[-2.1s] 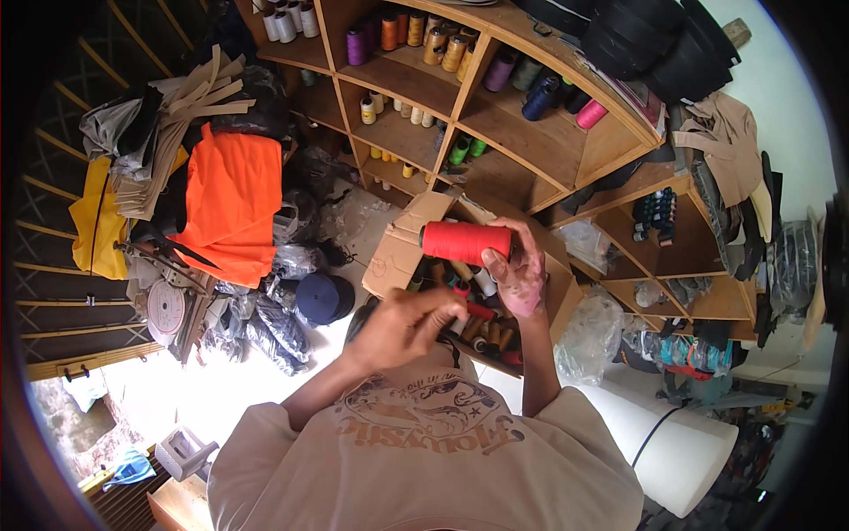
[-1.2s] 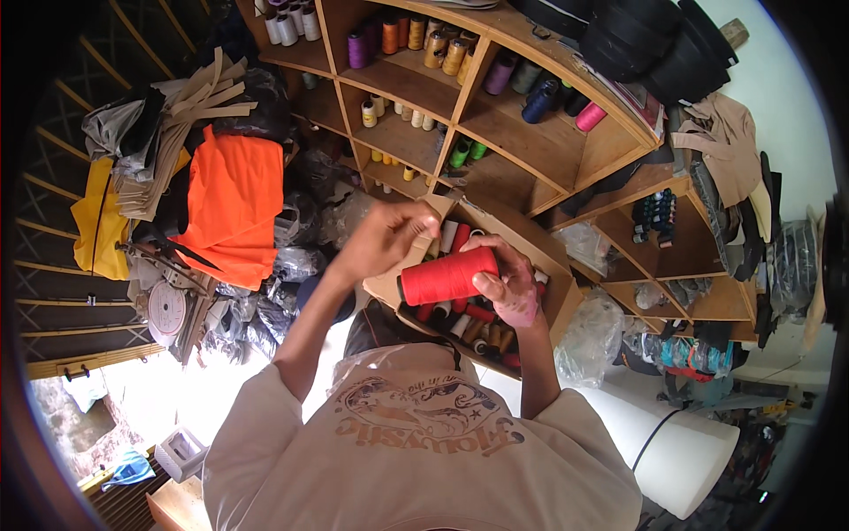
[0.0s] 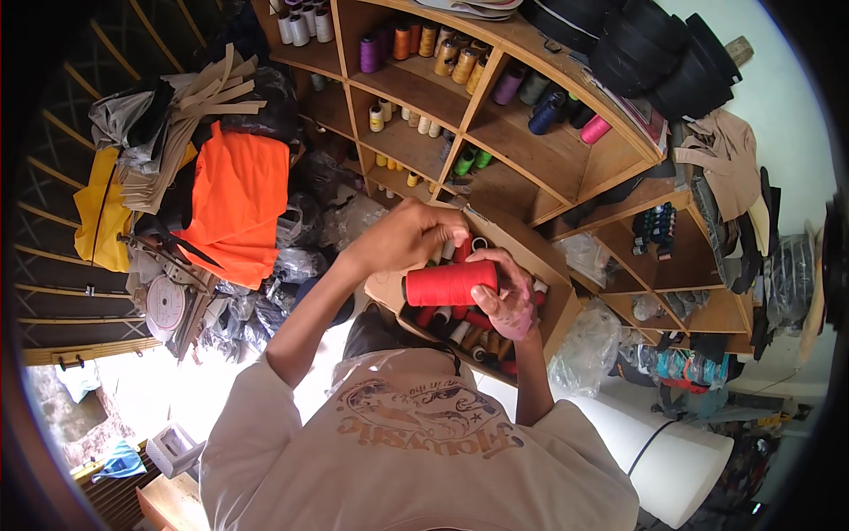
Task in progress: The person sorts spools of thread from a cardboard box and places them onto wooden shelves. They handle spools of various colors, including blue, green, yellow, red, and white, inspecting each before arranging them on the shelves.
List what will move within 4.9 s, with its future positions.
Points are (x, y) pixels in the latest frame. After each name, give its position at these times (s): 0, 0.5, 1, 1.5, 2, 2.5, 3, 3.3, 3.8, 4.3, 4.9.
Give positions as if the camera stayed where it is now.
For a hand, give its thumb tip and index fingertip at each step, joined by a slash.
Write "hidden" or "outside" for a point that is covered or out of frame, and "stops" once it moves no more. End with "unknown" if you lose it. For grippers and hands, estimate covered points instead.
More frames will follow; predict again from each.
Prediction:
red thread spool: (450, 284) (456, 258) (446, 241) (413, 242) (388, 291) (387, 291) (413, 248) (426, 271) (419, 248) (425, 284) (404, 257)
red thread spool: hidden hidden hidden hidden hidden (480, 279) (467, 236) (484, 221) (474, 235) (504, 244) (466, 286)
left hand: (458, 244)/(460, 245) (455, 266)/(465, 264) (422, 250)/(438, 248) (413, 246)/(403, 254) (382, 289)/(377, 292) (375, 276)/(392, 262) (429, 244)/(436, 234) (446, 270)/(451, 259) (446, 278)/(435, 260) (447, 285)/(443, 275) (437, 275)/(432, 262)
right hand: (471, 287)/(477, 258) (469, 276)/(491, 247) (460, 265)/(478, 244) (418, 283)/(436, 261) (453, 305)/(467, 288) (487, 281)/(497, 282) (502, 244)/(490, 232) (518, 230)/(509, 218) (482, 246)/(500, 224) (530, 269)/(528, 242) (496, 299)/(500, 261)

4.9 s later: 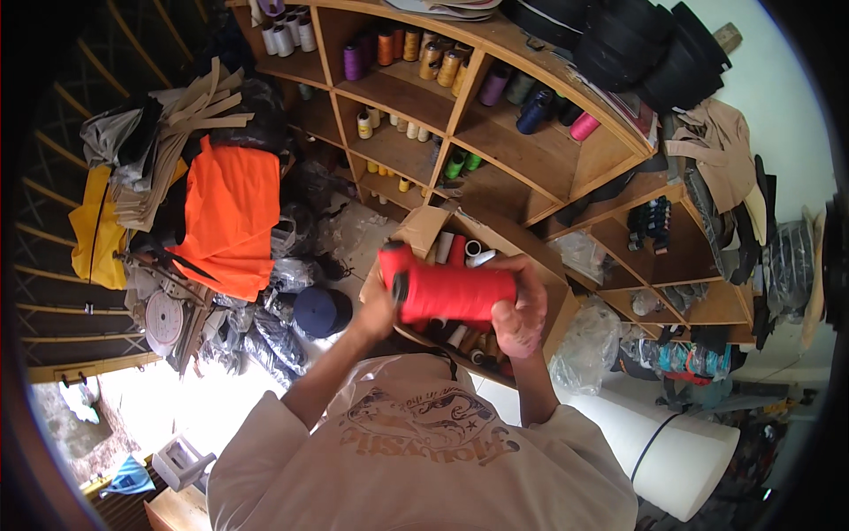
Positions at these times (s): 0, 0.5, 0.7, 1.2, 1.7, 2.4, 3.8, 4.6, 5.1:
red thread spool: (395, 265) (393, 222) (398, 247) (393, 302) (374, 247) (414, 367) (427, 338) (423, 338) (437, 233)
red thread spool: (456, 293) (434, 298) (436, 303) (436, 267) (427, 286) (445, 263) (477, 248) (476, 247) (440, 306)
left hand: (428, 282)/(424, 269) (422, 249)/(407, 228) (426, 257)/(418, 248) (396, 291)/(424, 271) (408, 268)/(398, 227) (410, 360)/(426, 330) (452, 357)/(444, 338) (445, 346)/(437, 333) (462, 254)/(455, 241)
right hand: (486, 306)/(490, 268) (450, 304)/(460, 276) (459, 312)/(467, 276) (455, 284)/(474, 245) (442, 293)/(449, 271) (473, 256)/(474, 255) (502, 252)/(505, 245) (492, 251)/(502, 245) (471, 303)/(472, 280)

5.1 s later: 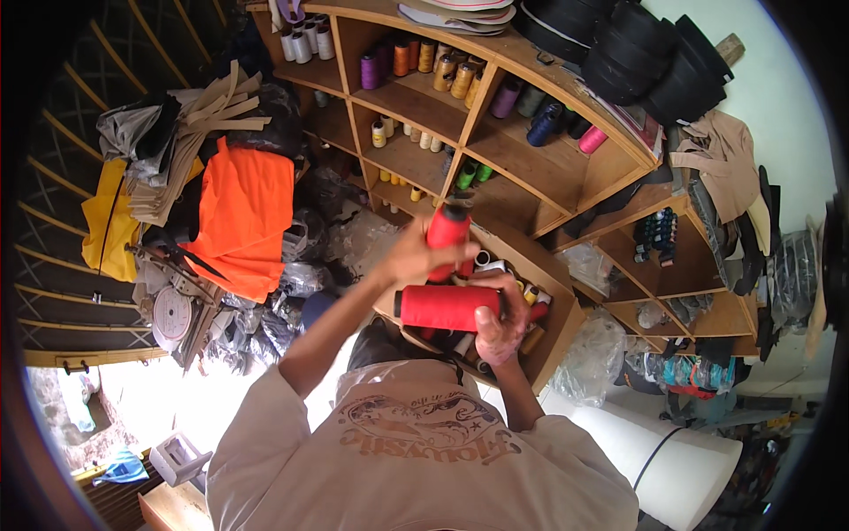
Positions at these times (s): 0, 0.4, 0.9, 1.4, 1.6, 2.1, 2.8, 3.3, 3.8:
red thread spool: (447, 239) (441, 363) (428, 313) (432, 204) (434, 299) (354, 179) (411, 299) (394, 237) (416, 315)
red thread spool: (448, 308) (482, 264) (493, 256) (442, 311) (477, 292) (467, 318) (527, 256) (446, 321) (461, 280)
left hand: (470, 259)/(464, 247) (456, 368)/(455, 329) (452, 309)/(445, 307) (459, 248)/(448, 227) (461, 296)/(454, 281) (387, 189)/(368, 174) (431, 309)/(427, 298) (401, 253)/(398, 227) (422, 327)/(421, 296)
right hand: (479, 305)/(480, 284) (496, 264)/(511, 257) (526, 260)/(518, 253) (466, 300)/(470, 283) (518, 289)/(506, 274) (469, 315)/(477, 297) (568, 273)/(562, 247) (463, 309)/(467, 287) (469, 281)/(483, 265)

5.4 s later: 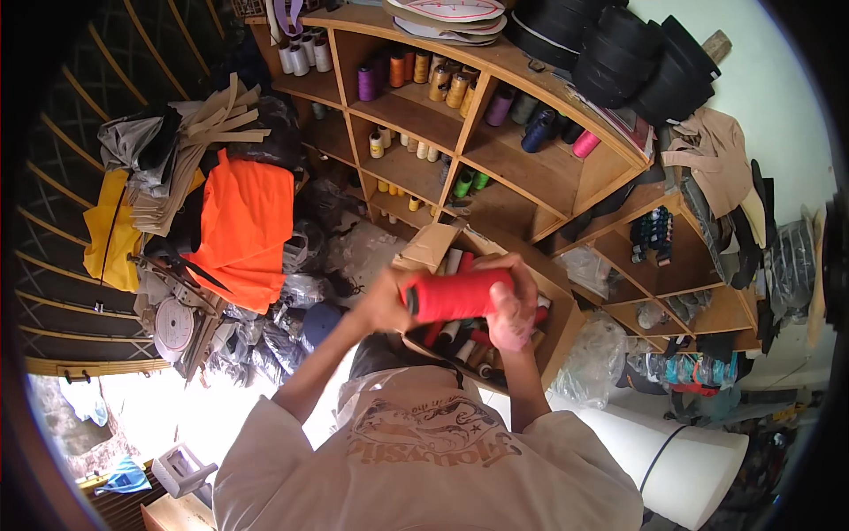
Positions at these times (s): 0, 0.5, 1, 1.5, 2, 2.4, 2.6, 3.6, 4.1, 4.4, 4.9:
red thread spool: hidden (414, 258) (439, 376) (452, 371) (410, 235) (451, 371) (432, 298) (367, 345) (358, 232) (382, 296) (384, 302)
red thread spool: (459, 296) (441, 310) (469, 276) (487, 272) (445, 318) (480, 280) (474, 291) (462, 270) (457, 279) (491, 266) (457, 274)
left hand: (432, 312)/(434, 290) (409, 280)/(414, 249) (439, 383)/(450, 352) (451, 382)/(463, 356) (419, 264)/(417, 231) (447, 382)/(462, 355) (425, 311)/(436, 280) (416, 374)/(418, 334) (382, 242)/(367, 220) (388, 308)/(379, 291) (405, 298)/(394, 261)
right hand: (489, 284)/(482, 272) (460, 294)/(465, 283) (483, 274)/(495, 264) (519, 269)/(510, 265) (465, 305)/(468, 289) (499, 272)/(504, 266) (469, 290)/(477, 282) (489, 264)/(488, 262) (492, 267)/(484, 266) (535, 256)/(515, 255) (494, 263)/(485, 257)

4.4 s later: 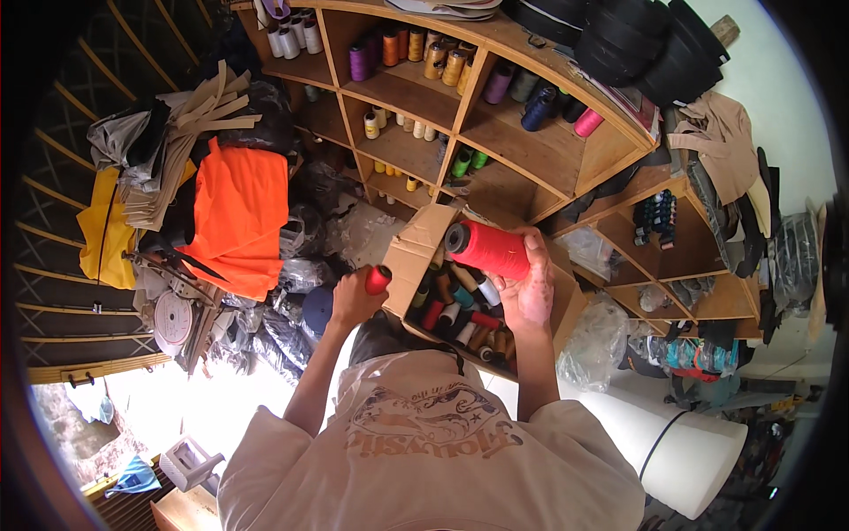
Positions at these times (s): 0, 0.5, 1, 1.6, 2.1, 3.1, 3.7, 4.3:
red thread spool: (488, 250) (453, 258) (427, 261) (419, 262) (417, 267) (419, 256) stops
left hand: (385, 292)/(375, 275) (399, 285)/(388, 246) (409, 268)/(396, 245) (403, 271)/(385, 245) (390, 264)/(386, 248) (390, 264)/(369, 236) (409, 261)/(374, 240) (406, 256)/(379, 242)
right hand: (535, 238)/(513, 238) (492, 246)/(482, 240) (455, 269)/(460, 252) (493, 245)/(495, 243) (466, 276)/(453, 257) (431, 278)/(421, 279) (433, 281)/(436, 279) (427, 276)/(433, 249)

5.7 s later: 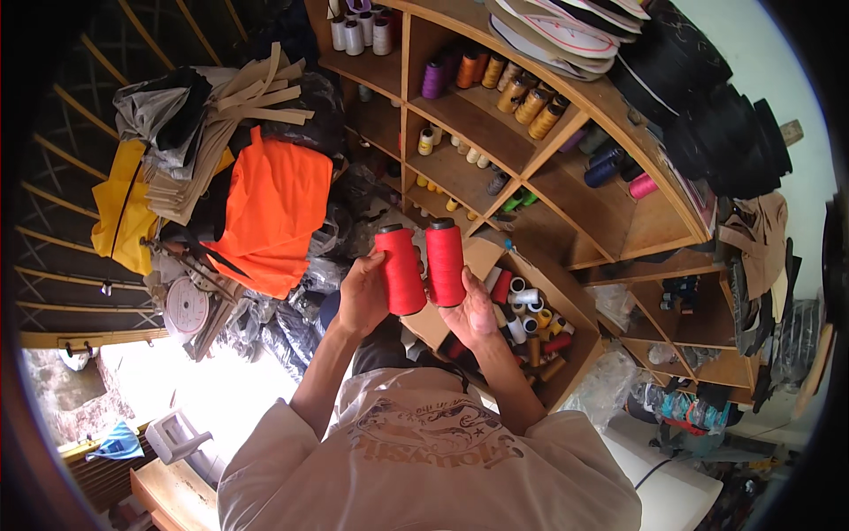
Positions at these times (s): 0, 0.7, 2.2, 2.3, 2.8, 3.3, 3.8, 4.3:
red thread spool: (399, 269) (307, 9) (393, 20) (382, 19) (382, 19) (382, 19) (382, 19) hidden
red thread spool: (444, 263) (417, 150) (429, 172) (423, 165) (393, 141) (415, 45) (397, 45) hidden
left hand: (378, 252)/(409, 234) (381, 86)/(376, 76) (442, 69)/(445, 54) (430, 67)/(432, 52) (393, 139)/(399, 122) (425, 51)/(416, 30) (409, 49)/(413, 39) (397, 249)/(403, 246)
right hand: (472, 270)/(440, 256) (435, 161)/(420, 153) (444, 178)/(428, 173) (440, 172)/(425, 167) (401, 153)/(401, 145) (446, 204)/(442, 196) (454, 262)/(452, 257) (513, 338)/(503, 328)

